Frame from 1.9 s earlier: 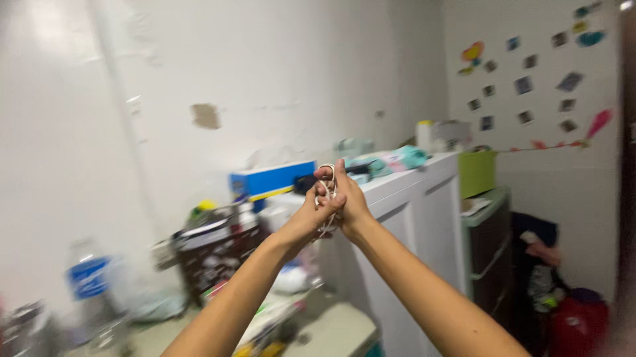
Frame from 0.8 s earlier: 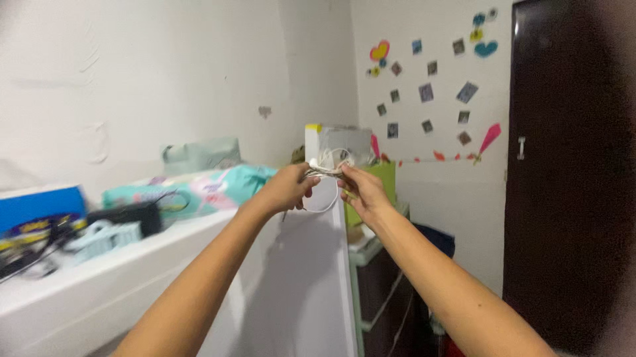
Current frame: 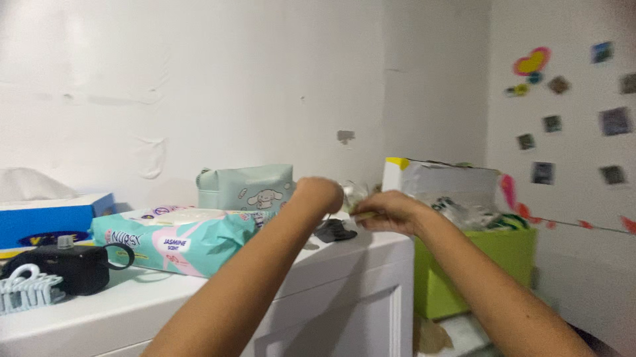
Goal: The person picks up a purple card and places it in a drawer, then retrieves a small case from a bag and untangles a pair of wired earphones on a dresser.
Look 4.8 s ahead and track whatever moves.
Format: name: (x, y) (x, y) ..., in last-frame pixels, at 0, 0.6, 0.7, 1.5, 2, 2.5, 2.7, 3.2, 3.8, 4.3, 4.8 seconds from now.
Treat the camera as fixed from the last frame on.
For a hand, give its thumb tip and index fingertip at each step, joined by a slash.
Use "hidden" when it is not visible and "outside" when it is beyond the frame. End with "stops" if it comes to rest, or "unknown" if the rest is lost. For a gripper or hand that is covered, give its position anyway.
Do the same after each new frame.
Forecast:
white wired earphones: (350, 196) (337, 196) (340, 207) hidden hidden (382, 355) (382, 355) hidden hidden hidden hidden
small dark gray cloth: (335, 231) (338, 232) (347, 233) (379, 189) (343, 203) outside hidden hidden hidden hidden hidden
left hand: (326, 208)/(327, 206) (307, 197)/(304, 196) (312, 204)/(307, 203) (353, 192)/(352, 154) (377, 214)/(341, 177) unknown
right hand: (360, 207)/(357, 210) (356, 236)/(344, 228) (361, 229)/(346, 220) (391, 184)/(390, 177) (360, 209)/(351, 204) outside unknown

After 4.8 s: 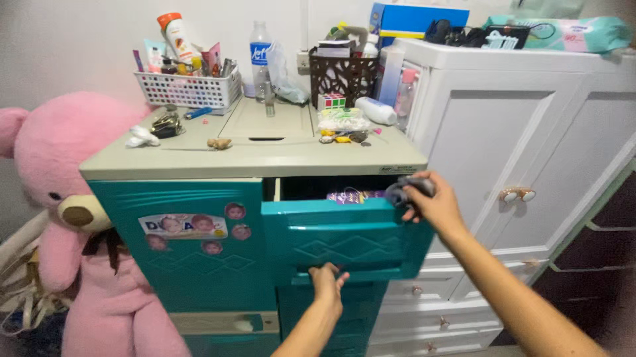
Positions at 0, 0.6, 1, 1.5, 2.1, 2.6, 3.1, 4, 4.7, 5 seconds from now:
small dark gray cloth: (407, 192) (338, 207) hidden hidden hidden hidden hidden hidden hidden hidden
teal plastic drawer: (346, 240) (366, 283) (370, 283) (363, 270) (334, 214) (336, 208) (332, 220) hidden hidden hidden
piece of ginger: (219, 144) (219, 144) (219, 144) (219, 144) (219, 144) (219, 144) (219, 144) (209, 140) (188, 97) (178, 94)
left hand: (334, 269)/(324, 259) (341, 315)/(324, 308) (338, 290)/(349, 296) (331, 278)/(352, 291) (317, 210)/(338, 216) (317, 196)/(330, 210) (293, 161)/(301, 157) (218, 146)/(225, 142) (222, 115)/(216, 98) (220, 113)/(213, 103)
right hand: (403, 192)/(407, 182) (346, 223)/(339, 210) (305, 214)/(304, 233) (314, 229)/(323, 236) (344, 209)/(341, 201) (363, 232)/(356, 228) (330, 154)/(323, 152) (230, 116)/(226, 119) (218, 115)/(216, 106) (224, 119)/(216, 111)

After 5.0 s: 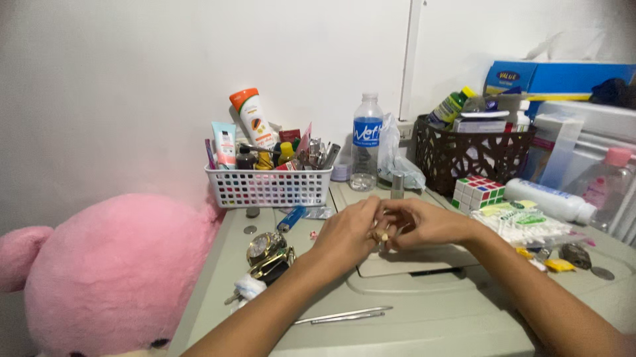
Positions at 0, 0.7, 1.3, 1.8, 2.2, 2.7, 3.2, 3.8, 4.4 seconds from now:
piece of ginger: (381, 236) (389, 223) (388, 243) stops
silver foil pill packet: (318, 212) (318, 212) (327, 207) (360, 218) (350, 234) (333, 262) stops
tiny red and white wrapper: (314, 235) (314, 235) (314, 235) (314, 235) (316, 227) (319, 218) (314, 188) (329, 198) hidden
left hand: (388, 234)/(374, 218) (287, 235)/(301, 214) (326, 199)/(322, 199) (364, 209)/(363, 208) (318, 247)/(316, 236) (312, 217)/(320, 220) (305, 185)/(307, 173) (279, 218)/(288, 212) (312, 213)/(310, 204)
right hand: (393, 242)/(371, 226) (393, 233)/(394, 219) (382, 223)/(379, 219) (381, 217)/(379, 215) (383, 232)/(378, 228) (365, 224)/(357, 221) (311, 191)/(313, 182) (325, 205)/(327, 197) (340, 273)/(343, 254)

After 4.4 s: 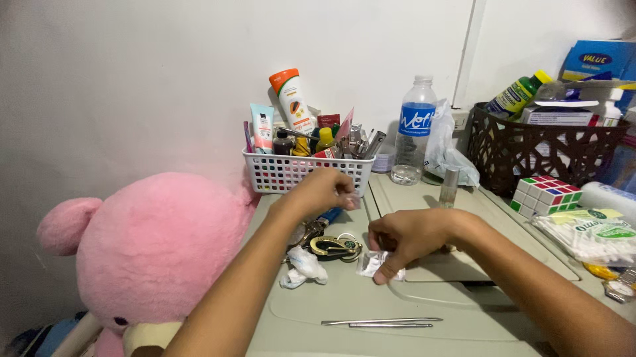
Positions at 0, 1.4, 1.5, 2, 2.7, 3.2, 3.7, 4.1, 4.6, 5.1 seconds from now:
silver foil pill packet: (380, 266) (356, 148) (356, 148) (370, 131) (599, 103) outside (614, 108) hidden hidden hidden
white and blue medicine box: (559, 116) (559, 116) (559, 116) (559, 116) (559, 116) (559, 116) (559, 116) (530, 128) (538, 123) (528, 122)
left hand: (352, 208)/(350, 199) (343, 167)/(335, 164) (332, 169)/(340, 168) (332, 163)/(343, 160) (559, 124)/(550, 120) (591, 112)/(583, 108) (575, 127)/(578, 110) (545, 110)/(551, 104) (537, 127)/(552, 110) (521, 113)/(524, 109)
right hand: (381, 279)/(385, 257) (357, 161)/(365, 151) (357, 160)/(362, 148) (362, 144)/(367, 132) (567, 121)/(576, 123) (605, 109)/(609, 114) (591, 134)/(587, 136) (567, 128)/(570, 139) (570, 115)/(566, 119) (553, 125)/(549, 115)

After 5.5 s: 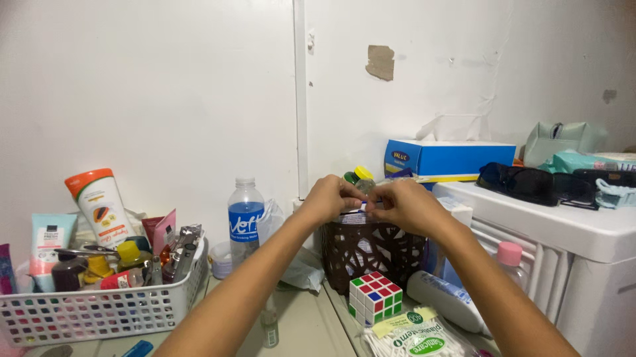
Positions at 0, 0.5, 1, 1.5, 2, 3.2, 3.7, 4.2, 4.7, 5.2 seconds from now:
white and blue medicine box: (355, 213) (364, 197) (368, 222) (387, 207) (374, 201) (379, 203) (371, 203) (376, 198) (371, 215) (379, 211)
left hand: (360, 206)/(363, 198) (363, 165)/(366, 156) (381, 207)/(386, 196) (378, 237)/(379, 207) (363, 206)/(362, 188) (376, 201)/(372, 190) (373, 194)/(371, 187) (369, 193)/(373, 184) (359, 214)/(369, 207) (375, 249)/(400, 236)
right hand: (369, 220)/(370, 210) (378, 206)/(378, 201) (400, 241)/(397, 234) (395, 220)/(399, 198) (389, 198)/(396, 186) (387, 206)/(392, 199) (386, 211)/(391, 205) (409, 203)/(407, 207) (398, 213)/(403, 209) (404, 217)/(405, 209)

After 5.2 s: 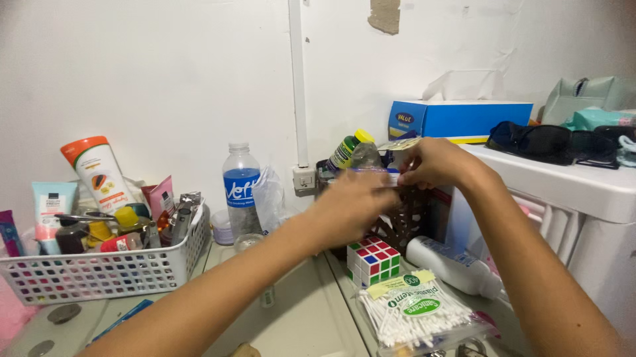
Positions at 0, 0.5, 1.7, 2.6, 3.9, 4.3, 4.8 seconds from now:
Rubik's cube: (373, 262) (373, 251) (569, 337) outside stops
bag of cotton swabs: (417, 310) (417, 310) (424, 337) (317, 328) (306, 320) (309, 313) (322, 316)
left hand: (371, 216)/(397, 202) (361, 277)/(375, 234) (446, 353)/(440, 289) (332, 255)/(338, 257) (318, 280)/(319, 264) (306, 287)/(298, 261) (306, 293)/(300, 268)
right hand: (403, 184)/(404, 176) (390, 171)/(395, 163) outside/(538, 284) (356, 284)/(355, 264) (321, 277)/(333, 267) (322, 275)/(336, 268) (367, 263)/(371, 257)

